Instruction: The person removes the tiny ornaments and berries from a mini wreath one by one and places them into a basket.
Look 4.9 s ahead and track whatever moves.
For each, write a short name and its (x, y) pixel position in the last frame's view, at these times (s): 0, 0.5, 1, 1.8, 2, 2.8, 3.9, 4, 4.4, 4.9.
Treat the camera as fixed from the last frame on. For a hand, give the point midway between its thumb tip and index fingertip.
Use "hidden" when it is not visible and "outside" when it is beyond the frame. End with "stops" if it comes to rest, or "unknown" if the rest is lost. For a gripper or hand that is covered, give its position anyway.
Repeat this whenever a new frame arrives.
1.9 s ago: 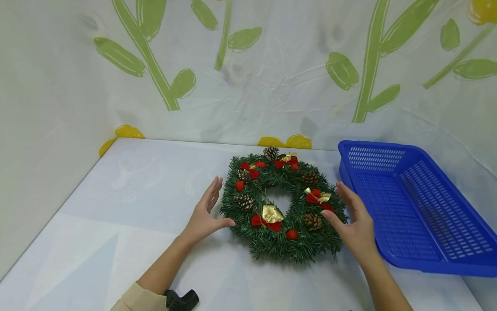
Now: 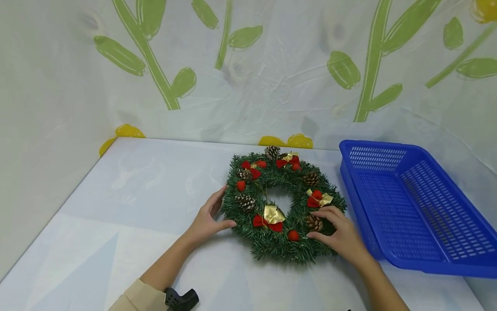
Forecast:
brown pine cone: (315, 223) (317, 220) (315, 214) (325, 210) (333, 205) (365, 185) (377, 157) (377, 156) (375, 163) (373, 163)
right hand: (309, 226) (314, 224) (309, 218) (324, 214) (331, 209) (366, 186) (377, 157) (376, 157) (376, 163) (372, 163)

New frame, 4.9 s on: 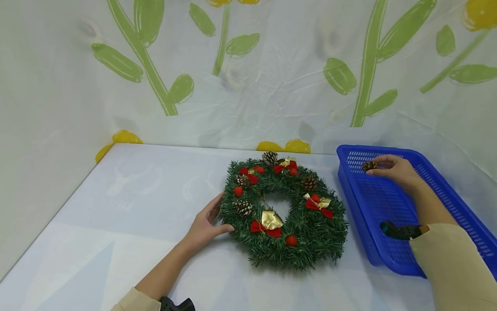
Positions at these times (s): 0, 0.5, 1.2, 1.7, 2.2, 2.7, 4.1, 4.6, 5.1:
brown pine cone: (370, 167) (361, 172) (361, 176) (373, 182) stops
right hand: (369, 167) (361, 172) (359, 175) (367, 167) (367, 157) (368, 152) (332, 174) (325, 183) (319, 193)

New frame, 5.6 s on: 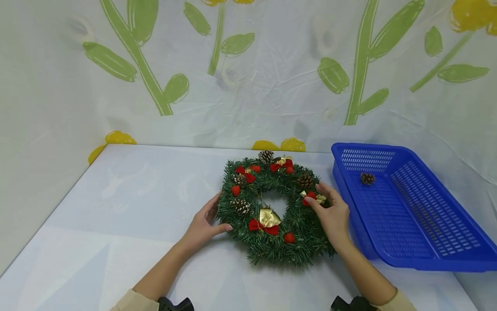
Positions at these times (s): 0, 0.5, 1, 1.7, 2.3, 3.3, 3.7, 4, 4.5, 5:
small red ball ornament: (311, 196) (312, 196) (311, 198) (311, 198) (312, 198) (319, 194) (319, 197) (319, 200) (332, 198) (347, 192)
right hand: (312, 191) (313, 192) (308, 195) (306, 197) (306, 197) (313, 193) (315, 198) (317, 202) (331, 197) (345, 194)

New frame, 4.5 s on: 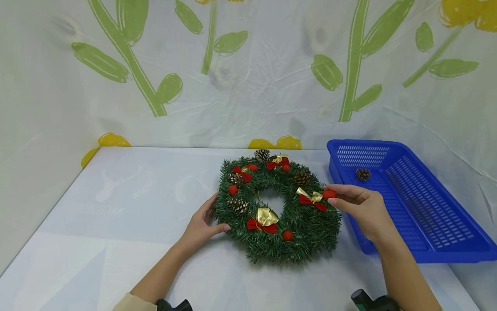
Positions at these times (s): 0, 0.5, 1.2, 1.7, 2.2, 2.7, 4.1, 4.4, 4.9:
small red ball ornament: (329, 194) (344, 189) (361, 186) (367, 180) (367, 174) (364, 170) (347, 161) (348, 162) (347, 168)
right hand: (328, 194) (342, 190) (361, 186) (367, 179) (367, 175) (363, 171) (346, 164) (347, 164) (345, 171)

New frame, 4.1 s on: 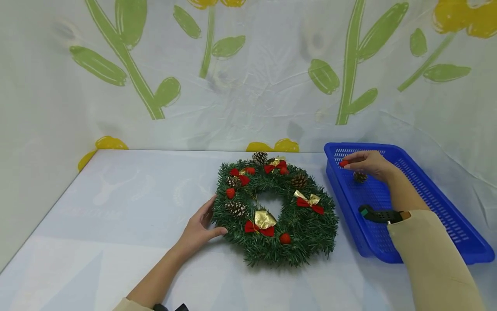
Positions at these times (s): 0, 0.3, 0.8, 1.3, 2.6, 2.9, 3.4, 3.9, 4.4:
small red ball ornament: (344, 163) (345, 164) (344, 170) (346, 176) (347, 182) stops
right hand: (343, 166) (344, 167) (342, 173) (343, 180) (343, 173) (343, 164) (345, 154) (345, 149) (334, 147)

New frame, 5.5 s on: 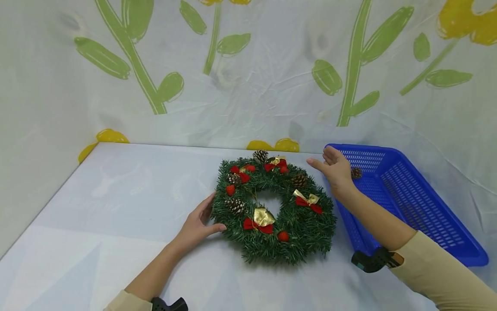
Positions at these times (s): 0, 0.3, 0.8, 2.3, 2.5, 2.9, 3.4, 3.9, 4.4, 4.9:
brown pine cone: (298, 181) (298, 181) (300, 177) (300, 171) (294, 176) (292, 175) (300, 172) (310, 166) (325, 162) (338, 156)
right hand: (319, 152) (309, 161) (299, 171) (293, 170) (290, 176) (288, 176) (296, 172) (307, 166) (322, 162) (337, 156)

